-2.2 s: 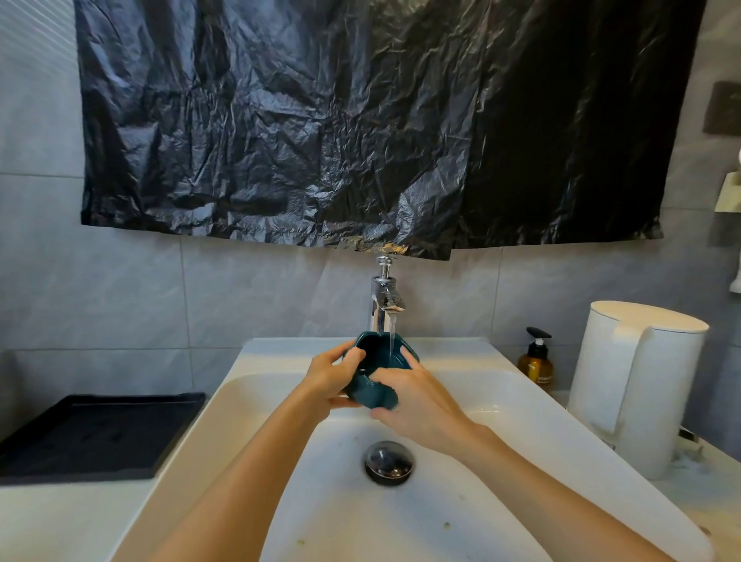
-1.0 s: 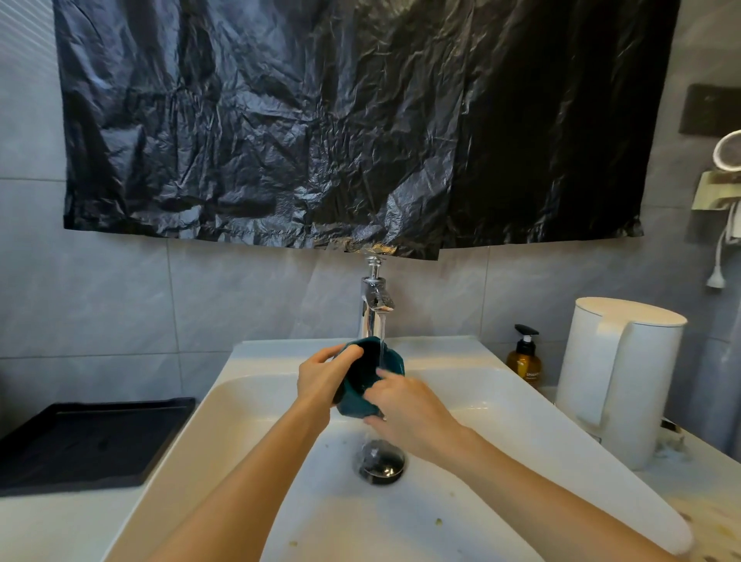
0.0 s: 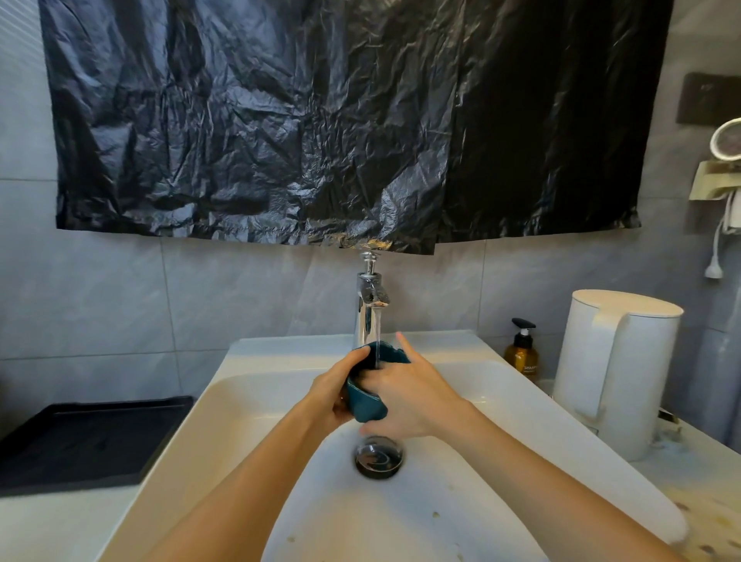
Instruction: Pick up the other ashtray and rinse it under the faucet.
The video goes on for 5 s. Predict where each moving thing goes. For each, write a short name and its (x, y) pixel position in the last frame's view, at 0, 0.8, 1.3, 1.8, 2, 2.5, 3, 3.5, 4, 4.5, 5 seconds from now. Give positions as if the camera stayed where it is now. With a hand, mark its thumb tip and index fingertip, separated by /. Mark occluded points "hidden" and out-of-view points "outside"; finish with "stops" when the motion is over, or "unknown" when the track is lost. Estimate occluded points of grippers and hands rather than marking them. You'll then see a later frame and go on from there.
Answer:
teal faceted ceramic ashtray: (369, 382) (371, 390) (375, 370) (373, 374) (364, 381) (372, 375) (377, 369) (361, 386) (361, 380) (363, 382) (365, 386)
left hand: (375, 348)/(374, 364) (378, 355)/(382, 372) (367, 340)/(369, 349) (374, 344)/(369, 348) (364, 346)/(358, 351) (363, 358)/(360, 358) (370, 355)/(368, 349) (357, 361)/(357, 360) (356, 359)/(354, 358) (358, 358)/(357, 361) (359, 364)/(359, 362)
right hand: (358, 420)/(348, 380) (362, 425)/(367, 404) (388, 391)/(388, 392) (377, 406)/(383, 398) (382, 412)/(384, 410) (373, 418)/(382, 404) (388, 401)/(378, 391) (398, 424)/(395, 415) (397, 421)/(391, 406) (401, 439)/(406, 418) (379, 421)/(371, 412)

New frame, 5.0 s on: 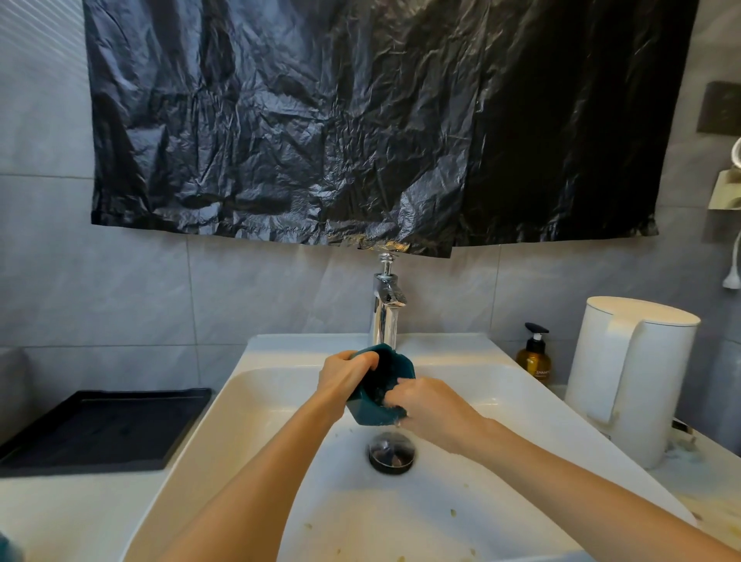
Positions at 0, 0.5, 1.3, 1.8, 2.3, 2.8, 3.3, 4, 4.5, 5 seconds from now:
teal faceted ceramic ashtray: (380, 384) (385, 385) (400, 394) (411, 379) (401, 379) (398, 367) (404, 373) (408, 367) (393, 357) (407, 370)
left hand: (375, 362)/(374, 360) (385, 364)/(388, 375) (400, 347)/(411, 344) (405, 335)/(419, 335) (387, 337)/(400, 348) (406, 331)/(382, 337) (393, 328)/(401, 343) (411, 333)/(411, 353) (409, 330)/(380, 325) (388, 332)/(400, 343)
right hand: (393, 418)/(386, 409) (390, 418)/(391, 402) (399, 362)/(387, 360) (406, 353)/(395, 353) (402, 356)/(388, 355) (411, 344)/(401, 349) (420, 335)/(408, 349) (424, 331)/(408, 341) (419, 324)/(404, 342) (421, 330)/(410, 345)

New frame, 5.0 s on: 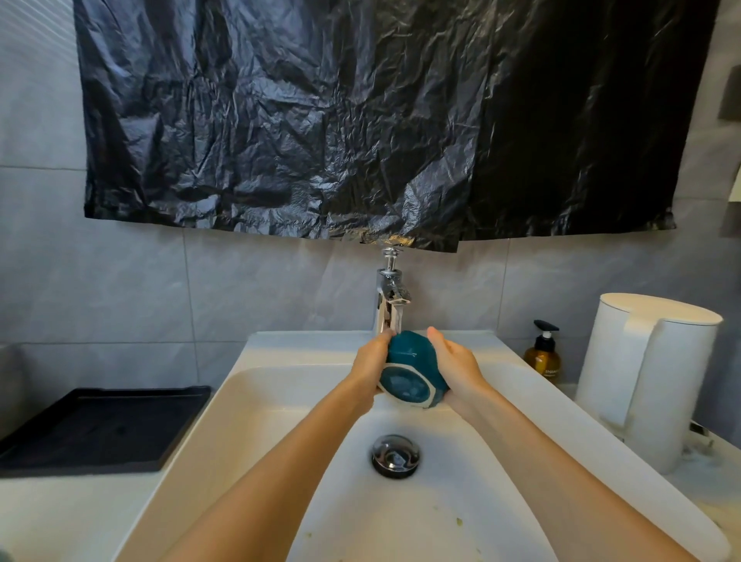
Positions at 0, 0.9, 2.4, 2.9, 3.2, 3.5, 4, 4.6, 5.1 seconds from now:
teal faceted ceramic ashtray: (412, 370) (405, 363) (401, 359) (415, 355) (411, 363) (412, 377) (378, 377) (374, 367) (377, 370)
left hand: (392, 330)/(405, 341) (417, 329)/(394, 326) (404, 322)/(387, 329) (385, 330)/(404, 338) (395, 323)/(405, 333) (410, 325)/(413, 349) (374, 334)/(383, 359) (363, 330)/(378, 343) (369, 332)/(380, 344)
right hand: (427, 328)/(415, 343) (422, 320)/(408, 345) (423, 312)/(405, 342) (430, 316)/(414, 332) (420, 323)/(410, 339) (411, 335)/(404, 363) (395, 342)/(381, 358) (379, 337)/(374, 322) (391, 332)/(369, 344)

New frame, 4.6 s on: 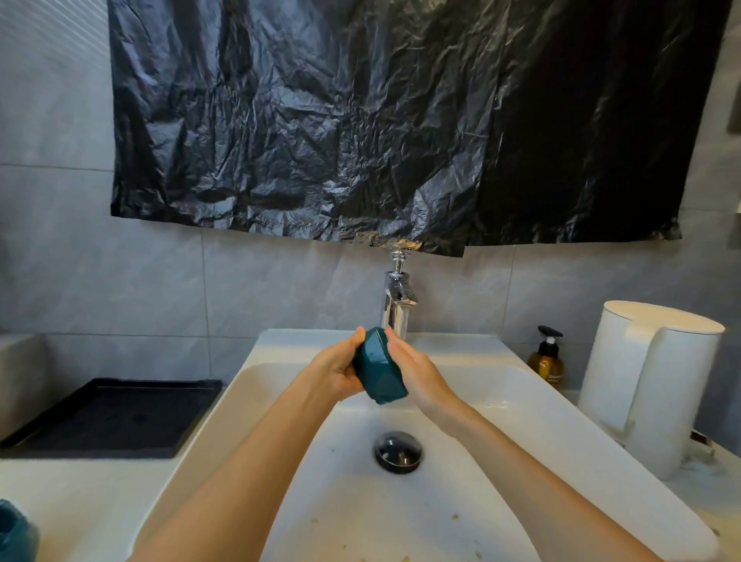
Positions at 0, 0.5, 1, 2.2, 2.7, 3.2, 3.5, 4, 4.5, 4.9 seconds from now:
teal faceted ceramic ashtray: (380, 365) (383, 368) (385, 373) (399, 371) (395, 362) (387, 346) (404, 348) (394, 360) (391, 359) (417, 359)
left hand: (370, 329)/(385, 342) (376, 331)/(386, 343) (377, 335)/(385, 348) (396, 335)/(404, 344) (383, 325)/(401, 336) (362, 316)/(381, 324) (380, 328)/(397, 342) (408, 340)/(403, 358) (392, 321)/(404, 348) (409, 316)/(428, 321)
right hand: (386, 336)/(381, 322) (397, 331)/(376, 343) (392, 343)/(374, 340) (409, 326)/(389, 320) (416, 342)/(399, 349) (403, 357)/(391, 358) (430, 320)/(405, 346) (410, 324)/(397, 339) (400, 331)/(397, 325) (421, 329)/(420, 324)

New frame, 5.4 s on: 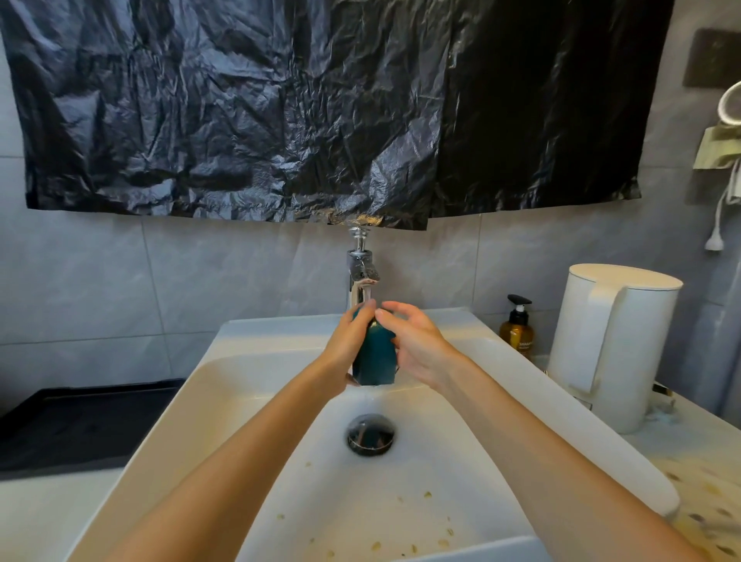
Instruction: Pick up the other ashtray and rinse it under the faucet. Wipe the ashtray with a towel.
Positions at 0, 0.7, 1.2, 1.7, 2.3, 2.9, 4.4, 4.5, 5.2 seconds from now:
teal faceted ceramic ashtray: (375, 351) (360, 349) (355, 345) (360, 350) (386, 388) (372, 410) (356, 521) (394, 517) (426, 433)
cream polka-dot towel: (706, 502) (706, 502) (706, 502) (706, 502) (706, 502) (706, 502) (706, 502) (706, 502) (740, 529)
left hand: (375, 301)/(376, 314) (353, 335)/(353, 332) (345, 326)/(344, 323) (350, 334)/(360, 321) (369, 408)/(391, 346) (348, 473)/(373, 381) (287, 541)/(313, 486) (332, 523)/(351, 484) (402, 426)/(406, 417)
right hand: (374, 313)/(377, 305) (372, 324)/(385, 330) (366, 234)/(346, 222) (392, 303)/(394, 303) (402, 377)/(397, 362) (386, 426)/(389, 356) (518, 451)/(476, 442) (663, 464)/(628, 444) (724, 506)/(723, 518)

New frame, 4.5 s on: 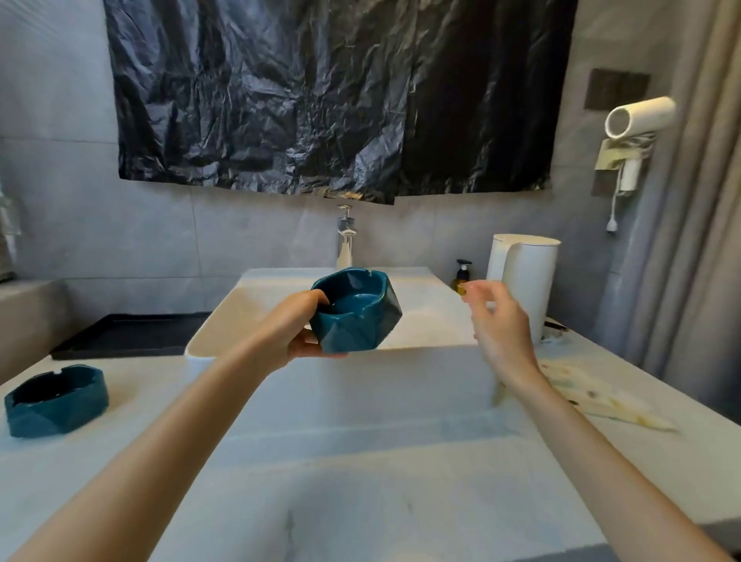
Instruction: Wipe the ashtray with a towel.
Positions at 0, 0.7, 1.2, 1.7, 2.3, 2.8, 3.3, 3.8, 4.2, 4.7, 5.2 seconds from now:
teal faceted ceramic ashtray: (355, 309) (379, 301) (350, 270) (327, 250) (325, 257) (326, 260) (330, 257) (339, 266) (344, 267) (336, 272) (337, 267)
cream polka-dot towel: (596, 396) (593, 404) (400, 290) (344, 295) (352, 289) (346, 303) (368, 294) (384, 305) (398, 299) (371, 298) (375, 311)
left hand: (328, 306)/(337, 297) (366, 294)/(369, 294) (339, 271)/(341, 266) (327, 261)/(331, 261) (321, 269)/(325, 264) (318, 271)/(323, 265) (317, 261)/(325, 249) (326, 256)/(333, 237) (323, 256)/(329, 237) (328, 260)/(336, 243) (339, 266)/(339, 272)
right hand: (471, 284)/(465, 284) (553, 358)/(554, 366) (417, 200)/(416, 197) (349, 231)/(341, 209) (349, 231)/(333, 224) (346, 241)/(342, 223) (346, 230)/(337, 225) (344, 247)/(341, 232) (350, 245)/(368, 245) (350, 262)/(342, 229) (354, 261)/(348, 261)

